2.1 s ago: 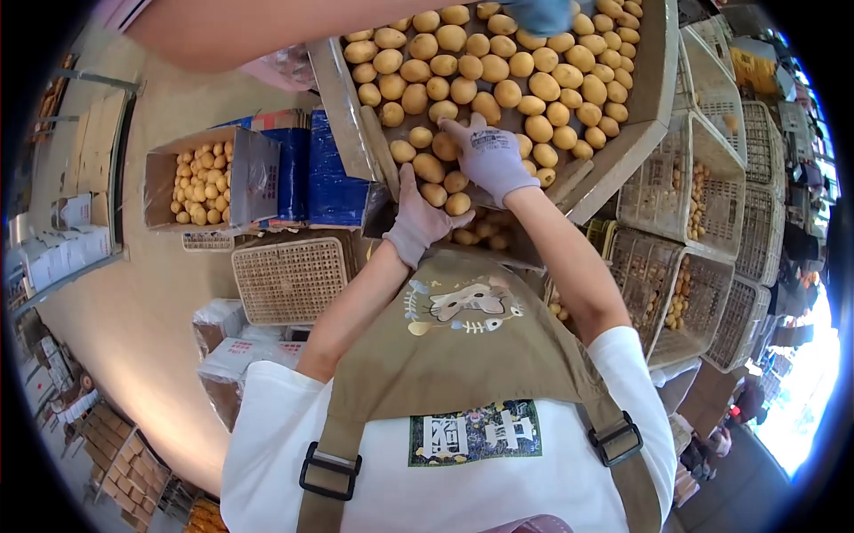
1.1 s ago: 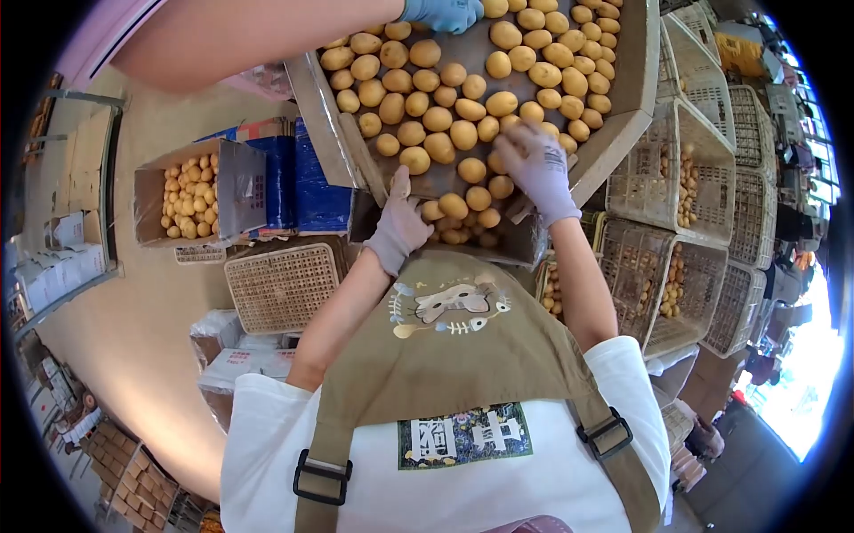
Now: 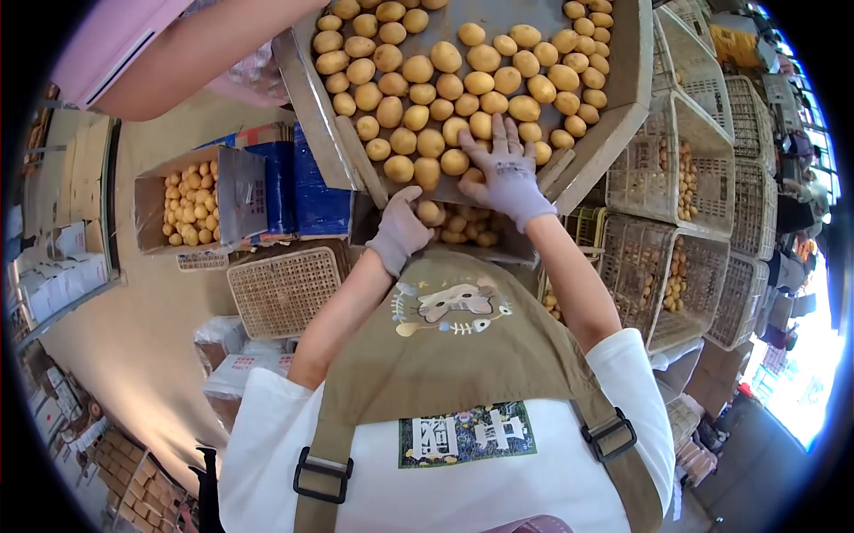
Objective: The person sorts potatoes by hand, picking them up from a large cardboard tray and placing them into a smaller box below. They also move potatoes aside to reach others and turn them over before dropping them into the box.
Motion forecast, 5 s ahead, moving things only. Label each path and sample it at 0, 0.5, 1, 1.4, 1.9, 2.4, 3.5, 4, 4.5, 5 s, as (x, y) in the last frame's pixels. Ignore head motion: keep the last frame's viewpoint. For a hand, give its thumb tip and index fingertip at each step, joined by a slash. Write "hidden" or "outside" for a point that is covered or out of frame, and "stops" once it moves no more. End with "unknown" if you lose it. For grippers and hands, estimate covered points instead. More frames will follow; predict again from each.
yellow potato: (524, 108) (524, 108) (542, 123) (664, 213) hidden hidden hidden hidden hidden hidden
yellow potato: hidden hidden hidden hidden hidden hidden hidden (555, 83) (555, 83) (548, 100)
left hand: (407, 187)/(424, 184) (436, 186)/(430, 169) (400, 169)/(429, 172) (393, 164)/(435, 165) (399, 165)/(440, 165) (417, 183)/(418, 172) (386, 165)/(422, 169) (382, 165)/(427, 171) (384, 163)/(432, 169) (398, 171)/(427, 178)
right hand: (465, 185)/(464, 134) (471, 203)/(464, 160) (538, 138)/(534, 117) (670, 228)/(654, 203) (637, 221)/(642, 207) (482, 167)/(482, 133) (493, 133)/(493, 122) (499, 96)/(498, 70) (497, 189)/(495, 169) (543, 116)/(552, 83)

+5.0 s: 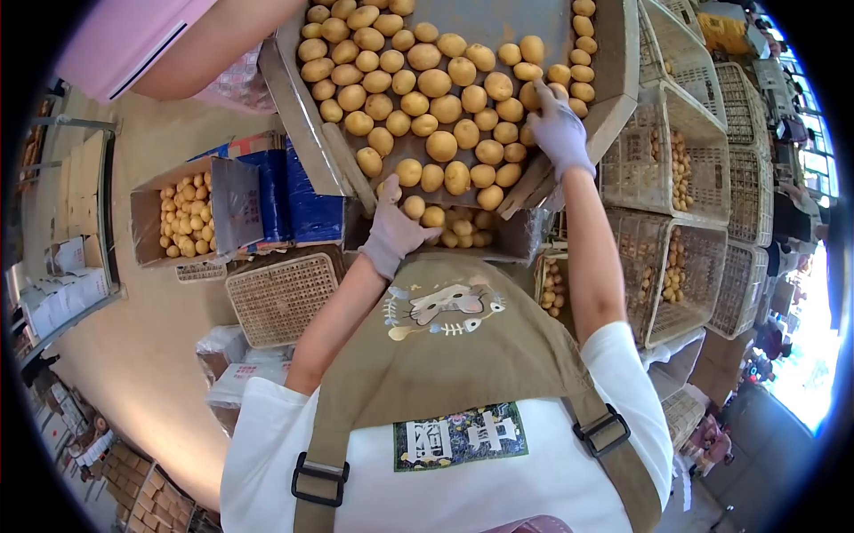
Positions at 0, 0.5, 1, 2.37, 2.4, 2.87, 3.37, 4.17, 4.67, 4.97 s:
yellow potato: (531, 96) (674, 231) hidden hidden hidden hidden hidden hidden hidden hidden
yellow potato: hidden hidden hidden (511, 58) (511, 58) (497, 82) (573, 145) hidden hidden hidden
yellow potato: hidden hidden hidden (497, 92) (497, 92) hidden hidden hidden (481, 98) (497, 99)
left hand: (387, 175)/(416, 181) (373, 172)/(415, 170) (387, 167)/(431, 176) (378, 171)/(422, 163) stops
right hand: (530, 113)/(537, 78) (679, 240)/(665, 220) (626, 200)/(636, 183) (451, 191)/(443, 144) (452, 201)/(441, 153) (491, 85)/(500, 64) (577, 158)/(577, 125) (493, 198)/(495, 164) (475, 116)/(479, 96) (497, 94)/(496, 79)

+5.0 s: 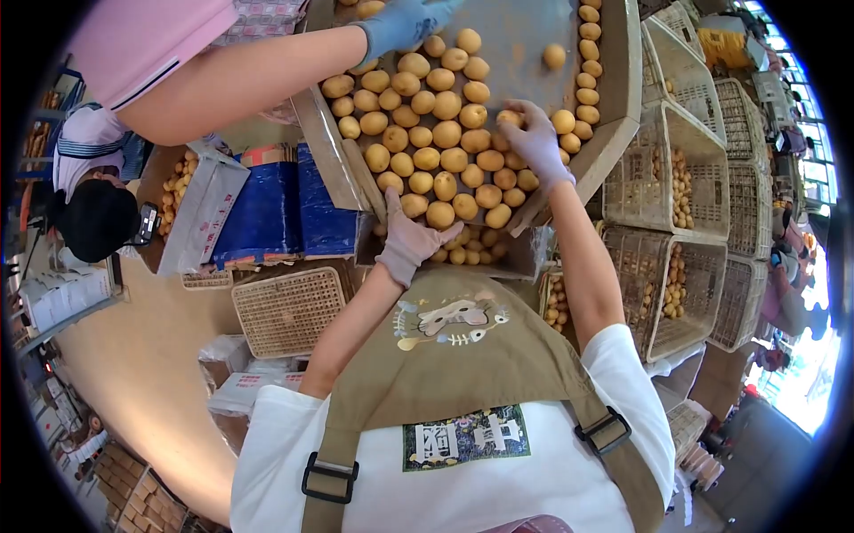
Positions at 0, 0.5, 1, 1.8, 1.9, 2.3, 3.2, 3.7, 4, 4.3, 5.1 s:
yellow potato: (508, 121) (524, 152) hidden hidden hidden hidden hidden hidden hidden hidden hidden
right hand: (508, 116)/(507, 101) (520, 165)/(523, 131) (480, 205)/(482, 174) (456, 215)/(450, 175) (457, 226)/(447, 185) (467, 213)/(462, 178) (458, 233)/(451, 193) (509, 177)/(509, 160) (509, 173)/(510, 153) (512, 179)/(513, 161) (517, 128)/(509, 110)

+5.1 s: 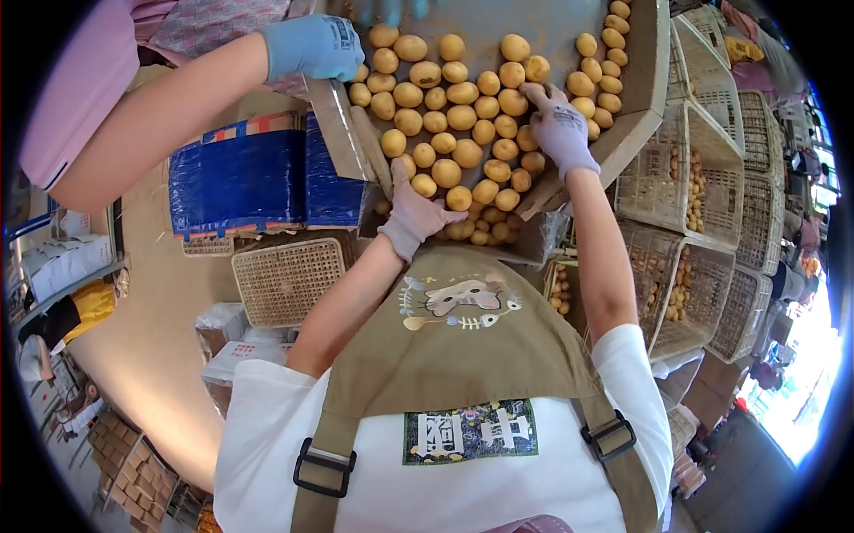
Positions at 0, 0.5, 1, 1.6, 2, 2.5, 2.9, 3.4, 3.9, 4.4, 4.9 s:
yellow potato: (536, 68) (545, 119) hidden hidden hidden hidden hidden hidden hidden hidden hidden
yellow potato: hidden hidden hidden hidden (553, 126) (524, 126) hidden hidden hidden hidden hidden
yellow potato: hidden hidden hidden hidden hidden hidden hidden hidden hidden (513, 47) (492, 50)
left hand: (397, 155)/(439, 160) (393, 153)/(442, 157) (395, 155)/(440, 158) (411, 168)/(431, 172) (402, 154)/(447, 157) (397, 155)/(445, 157) (398, 154)/(444, 153) (416, 167)/(435, 167) (396, 162)/(444, 162) stops
right hand: (536, 108)/(530, 88) (551, 130)/(547, 112) (483, 131)/(468, 112) (512, 174)/(514, 150) (557, 136)/(576, 114) (518, 131)/(524, 115) (643, 134)/(665, 118) (503, 144)/(509, 118) (458, 184)/(441, 154) (477, 201)/(470, 167) (479, 82)/(496, 56)

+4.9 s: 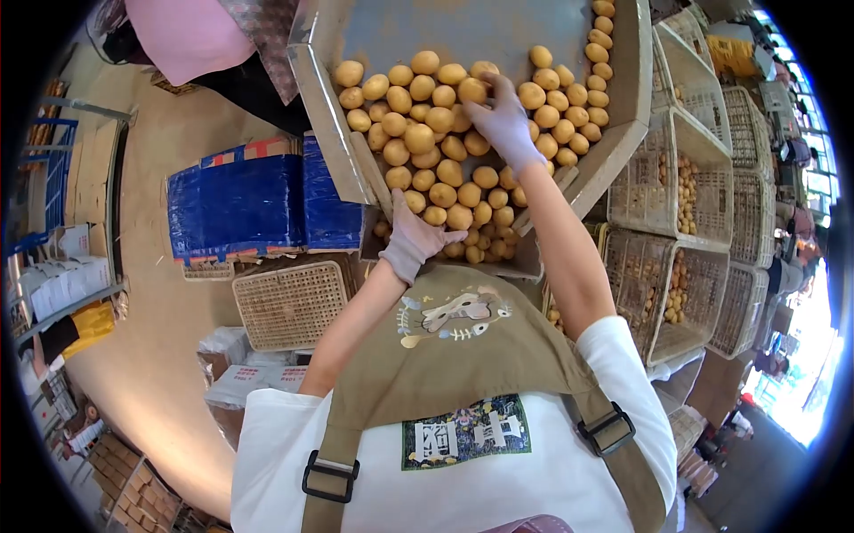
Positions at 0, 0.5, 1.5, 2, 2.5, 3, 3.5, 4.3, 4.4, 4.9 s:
yellow potato: (483, 73) (577, 157) hidden hidden hidden hidden hidden hidden hidden hidden
yellow potato: hidden hidden (487, 123) (467, 103) (516, 158) (520, 152) (526, 163) hidden hidden hidden
right hand: (472, 105)/(487, 79) (571, 164)/(568, 132) (579, 247)/(583, 232) (468, 116)/(475, 94) (535, 132)/(506, 139) (552, 142)/(513, 134) (528, 161)/(528, 136) (470, 206)/(471, 182) (467, 193)/(469, 174) (456, 162)/(455, 139)

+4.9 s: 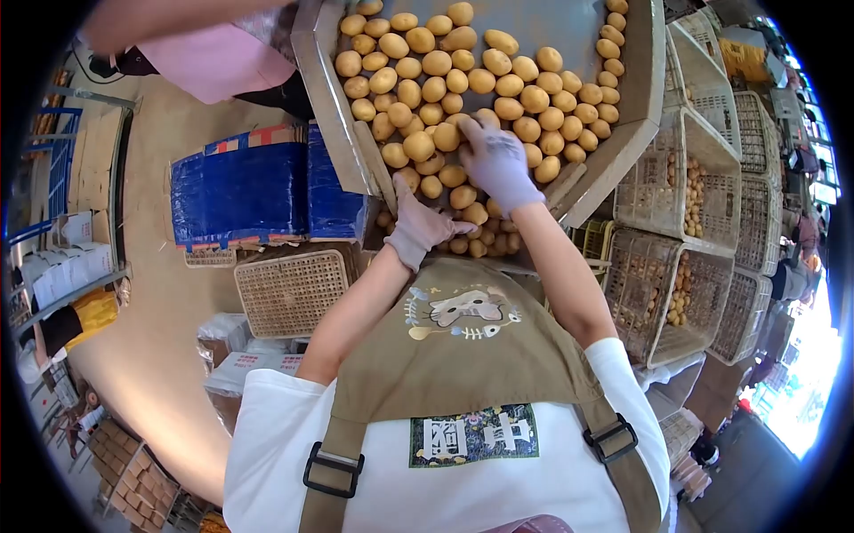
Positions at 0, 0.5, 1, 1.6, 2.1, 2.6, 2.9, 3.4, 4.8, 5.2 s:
yellow potato: (460, 127) (497, 151) (586, 187) hidden hidden hidden hidden hidden hidden hidden
yellow potato: hidden hidden hidden hidden (490, 52) (490, 52) (490, 52) (479, 45) (460, 59) (561, 102)
left hand: (394, 171)/(445, 176) (393, 168)/(451, 167) (405, 162)/(458, 167) (424, 167)/(464, 171) (416, 184)/(438, 182) (404, 175)/(449, 175) (399, 172)/(445, 172) (394, 169)/(442, 169) unknown
right hand: (462, 155)/(462, 132) (521, 152)/(495, 123) (613, 187)/(566, 172) (683, 258)/(682, 243) (495, 173)/(499, 149) (477, 197)/(473, 163) (522, 125)/(521, 112) (485, 58)/(483, 37) (476, 78)/(480, 53) (542, 134)/(536, 92)

